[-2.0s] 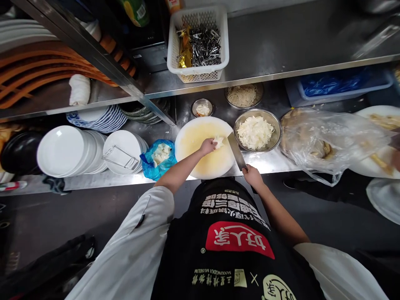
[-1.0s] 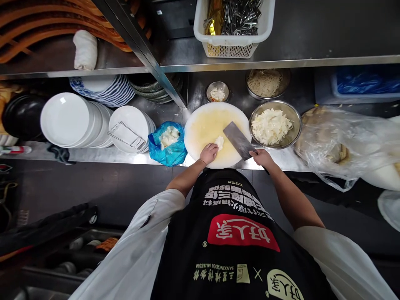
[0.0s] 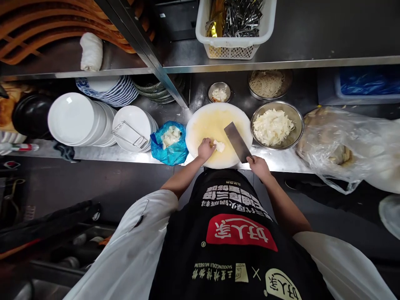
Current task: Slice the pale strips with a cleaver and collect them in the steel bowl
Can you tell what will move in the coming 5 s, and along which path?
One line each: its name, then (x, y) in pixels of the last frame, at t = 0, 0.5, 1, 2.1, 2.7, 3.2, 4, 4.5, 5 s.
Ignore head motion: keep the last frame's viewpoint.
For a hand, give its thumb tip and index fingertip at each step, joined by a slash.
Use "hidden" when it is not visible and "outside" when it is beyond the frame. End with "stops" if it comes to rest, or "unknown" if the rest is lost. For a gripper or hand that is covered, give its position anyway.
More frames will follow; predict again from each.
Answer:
steel cleaver: (238, 143) (237, 149) (236, 155) (228, 161) (226, 155) (227, 158) (241, 158) (241, 147) (242, 137)
short pale strip: (219, 146) (221, 147) (219, 147) (219, 147) (219, 147) (219, 147) (239, 141) hidden hidden
left hand: (214, 145)/(212, 145) (216, 152)/(218, 152) (212, 152)/(216, 152) (210, 153)/(213, 153) (208, 153)/(212, 152) (208, 154)/(212, 153) (241, 137)/(244, 129) (226, 125)/(229, 126) unknown
right hand: (248, 157)/(249, 163) (247, 159)/(249, 166) (246, 173)/(247, 174) (233, 181)/(235, 183) (229, 176)/(231, 177) (234, 176)/(235, 178) (243, 166)/(245, 172) (273, 166)/(274, 161) (243, 155)/(243, 145)

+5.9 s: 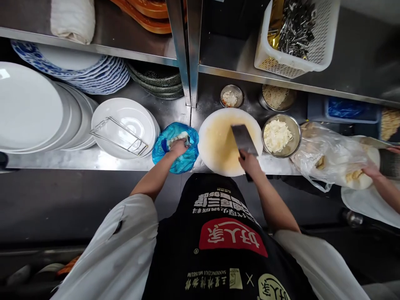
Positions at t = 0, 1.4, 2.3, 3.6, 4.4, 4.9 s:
steel cleaver: (245, 142) (230, 147) (256, 137) (239, 161) (244, 155) (250, 156)
long pale strip: hidden hidden hidden hidden (181, 141) (201, 142)
left hand: (188, 146)/(186, 140) (186, 150)/(186, 144) (186, 150)/(186, 144) (190, 140)/(185, 138) (180, 141)/(178, 142) (207, 136)/(205, 136)
right hand: (241, 157)/(241, 150) (251, 154)/(242, 150) (267, 149)/(262, 143) (239, 182)/(241, 171) (250, 178)/(249, 165) (260, 175)/(255, 165)

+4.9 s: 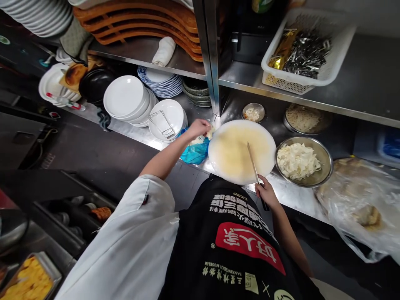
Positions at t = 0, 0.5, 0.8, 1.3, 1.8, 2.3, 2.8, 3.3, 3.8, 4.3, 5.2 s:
steel cleaver: (253, 164) (262, 171) (262, 171) (255, 164) (252, 154) (243, 144) (265, 159) (264, 159) (264, 159) (236, 158) (237, 162)
long pale strip: (207, 133) (224, 143) (233, 145) (235, 150) (234, 151) (231, 155) (245, 137) (241, 141) stops
left hand: (212, 130)/(211, 130) (248, 145)/(250, 142) (222, 148)/(223, 143) (232, 157)/(230, 157) (231, 156)/(229, 157) (229, 157)/(226, 159) (251, 139)/(251, 133) (234, 158)/(234, 152) (224, 160)/(225, 157) stops
right hand: (256, 185)/(257, 176) (263, 191)/(263, 185) (268, 193)/(265, 187) (262, 184)/(259, 180) (256, 171)/(253, 172) (248, 161)/(249, 161) (272, 176)/(270, 178) (270, 177)/(267, 178) (271, 178)/(270, 178) (244, 169)/(248, 175) (245, 172)/(249, 177)

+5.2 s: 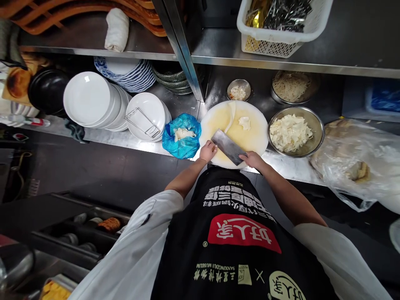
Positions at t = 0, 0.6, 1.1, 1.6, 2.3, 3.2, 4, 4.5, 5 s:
steel cleaver: (229, 148) (256, 157) (255, 154) (259, 153) (260, 153) (253, 152) (236, 128) (246, 145) (259, 153)
long pale strip: (230, 122) (231, 123) (231, 123) (231, 124) (232, 118) (226, 128) (223, 134) stops
small pale offcut: (244, 122) (244, 122) (244, 122) (244, 122) (244, 122) (244, 122) (244, 122) (244, 122) (250, 115)
right hand: (240, 156)/(244, 161) (264, 172)/(263, 175) (262, 171)/(261, 173) (264, 170)/(262, 174) (267, 168)/(265, 171) (259, 169)/(260, 172) (249, 137)/(252, 143) (256, 161)/(256, 168) (265, 171)/(263, 175)

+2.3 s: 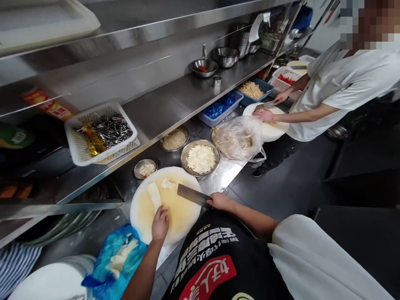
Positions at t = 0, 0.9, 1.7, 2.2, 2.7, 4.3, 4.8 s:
steel cleaver: (195, 197) (194, 199) (165, 199) (183, 202) (196, 197) (172, 186) (172, 178)
long pale strip: (155, 197) (157, 209) (159, 216) (159, 216) (159, 216) (159, 216) (161, 210)
small pale offcut: (168, 183) (168, 183) (168, 183) (168, 183) (168, 179) (145, 216) (145, 216)
left hand: (166, 217)/(169, 210) (162, 224)/(162, 217) (171, 247)/(176, 236) (166, 243)/(167, 240) (171, 186)/(172, 182) (167, 242)/(170, 237) (163, 243)/(166, 238)
right hand: (209, 201)/(212, 202) (208, 205)/(212, 205) (179, 196)/(185, 196) (199, 205)/(205, 208) (211, 204)/(214, 206) (185, 187)/(190, 187) (185, 181)/(189, 181)

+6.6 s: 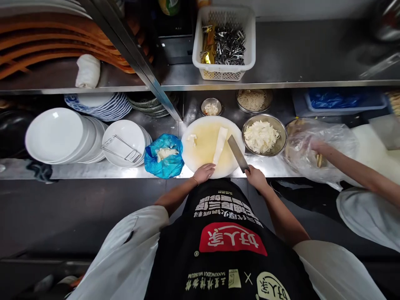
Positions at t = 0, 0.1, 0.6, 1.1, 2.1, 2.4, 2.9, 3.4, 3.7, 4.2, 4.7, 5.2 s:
steel cleaver: (238, 154) (236, 143) (234, 140) (233, 154) (230, 169) (227, 171) (229, 173) (227, 182) (227, 179) (228, 155) (228, 151) (234, 146)
right hand: (246, 170)/(246, 171) (244, 163)/(246, 163) (243, 160)/(243, 160) (242, 168)/(241, 169) (237, 185)/(237, 186) (235, 189)/(236, 190) (235, 194)/(237, 196) (235, 201)/(236, 203) (235, 198)/(236, 200) (236, 180)/(238, 180) (239, 168)/(240, 169) (244, 156)/(244, 159)

